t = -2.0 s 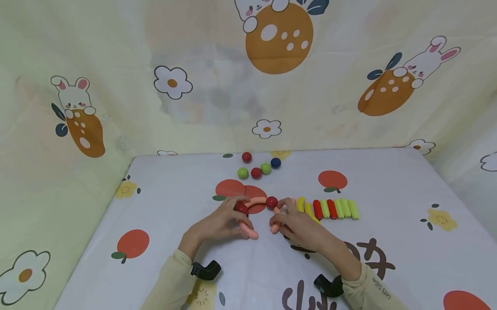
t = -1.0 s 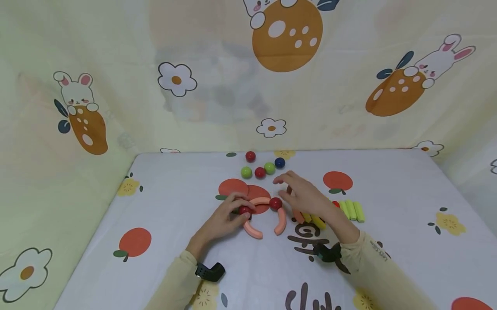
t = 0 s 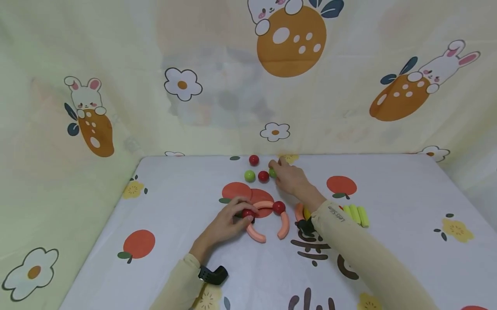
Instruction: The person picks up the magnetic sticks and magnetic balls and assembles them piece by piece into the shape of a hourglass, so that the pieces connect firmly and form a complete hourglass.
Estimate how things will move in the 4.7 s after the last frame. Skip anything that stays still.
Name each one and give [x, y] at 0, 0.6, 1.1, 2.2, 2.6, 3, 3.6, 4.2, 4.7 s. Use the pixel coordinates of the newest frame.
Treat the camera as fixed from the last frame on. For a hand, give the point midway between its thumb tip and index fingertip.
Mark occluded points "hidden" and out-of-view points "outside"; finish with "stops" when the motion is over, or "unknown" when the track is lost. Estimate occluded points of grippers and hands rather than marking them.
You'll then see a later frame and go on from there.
green magnetic ball: [273, 172] [272, 175] [277, 177] [273, 209] [270, 225] [271, 233] [272, 238] stops
left hand: [263, 214] [263, 214] [263, 214] [263, 213] [263, 214] [263, 214] [263, 214] [263, 214] [272, 234]
right hand: [280, 173] [280, 173] [283, 175] [279, 209] [276, 225] [278, 234] [278, 237] [279, 237] [282, 234]

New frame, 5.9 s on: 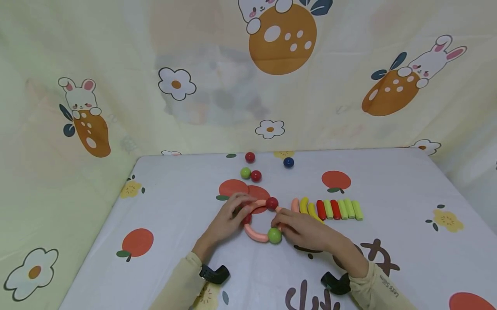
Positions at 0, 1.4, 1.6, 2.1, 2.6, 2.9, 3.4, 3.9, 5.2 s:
green magnetic ball: [275, 235] [279, 224] [279, 224] [281, 224] [282, 224] [282, 224] [282, 224] [285, 229] [283, 230]
short light-green magnetic stick: [357, 209] [357, 209] [357, 209] [357, 209] [357, 209] [361, 211] [361, 212] [359, 199] [325, 191]
right hand: [282, 227] [285, 220] [285, 220] [288, 218] [345, 198] [359, 205] [360, 207] [361, 194] [329, 191]

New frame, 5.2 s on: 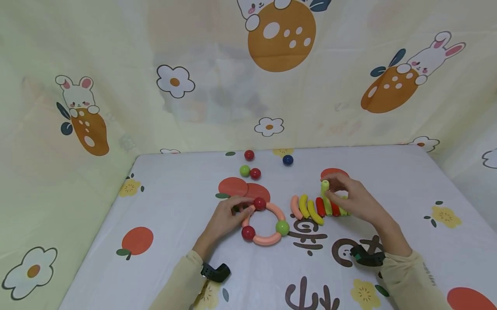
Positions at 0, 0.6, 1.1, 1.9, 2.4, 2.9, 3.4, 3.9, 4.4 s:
short light-green magnetic stick: [325, 189] [302, 193] [290, 189] [270, 189] [267, 192] [267, 190] [267, 190] [264, 193] [260, 193]
right hand: [329, 188] [308, 192] [294, 188] [276, 189] [273, 191] [272, 191] [274, 190] [284, 188] [296, 184]

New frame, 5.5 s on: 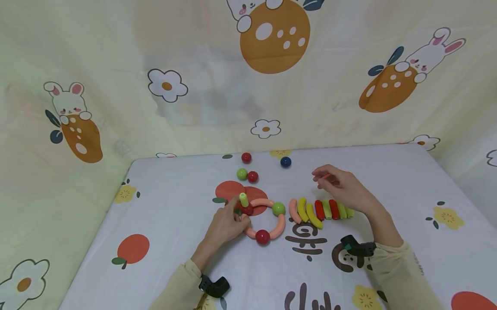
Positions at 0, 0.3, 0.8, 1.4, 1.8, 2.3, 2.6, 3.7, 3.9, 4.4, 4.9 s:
short light-green magnetic stick: [349, 212] [349, 212] [348, 208] [350, 209] [352, 209] [349, 200] [342, 197] [317, 192] [315, 193] [304, 195] [300, 196]
right hand: [320, 180] [338, 185] [347, 203] [349, 203] [351, 203] [351, 195] [345, 192] [321, 191] [319, 191] [310, 193] [305, 193]

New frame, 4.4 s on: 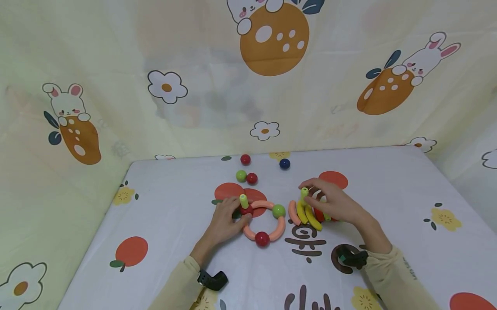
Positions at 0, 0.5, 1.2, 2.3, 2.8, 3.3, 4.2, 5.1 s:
short light-green magnetic stick: [304, 196] [299, 197] [293, 198] [282, 200] [280, 201] stops
right hand: [309, 194] [304, 195] [298, 196] [288, 198] [285, 199] [284, 201] [332, 190] [339, 201]

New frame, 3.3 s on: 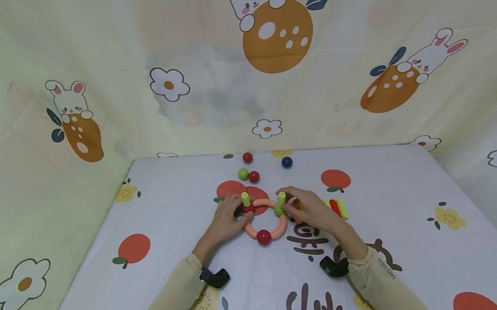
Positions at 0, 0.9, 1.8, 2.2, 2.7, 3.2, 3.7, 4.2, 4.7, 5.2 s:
green magnetic ball: [280, 210] [281, 210] [278, 209] [278, 209] [274, 207] [263, 203] [256, 202] stops
short light-green magnetic stick: [245, 199] [246, 199] [244, 202] [244, 203] [242, 207] [236, 213] [242, 222] [247, 223] stops
short light-green magnetic stick: [281, 200] [281, 200] [279, 200] [279, 200] [274, 197] [262, 194] [255, 191] stops
short light-green magnetic stick: [342, 208] [342, 208] [343, 210] [342, 210] [343, 209] [342, 207] [340, 196] [332, 192] [318, 192] [303, 194]
left hand: [261, 205] [258, 204] [265, 197] [271, 200] [267, 200] [258, 201] stops
right hand: [287, 200] [334, 188] [341, 199] [341, 202] [341, 201] [342, 199] [343, 192] [336, 187] [322, 188] [309, 191]

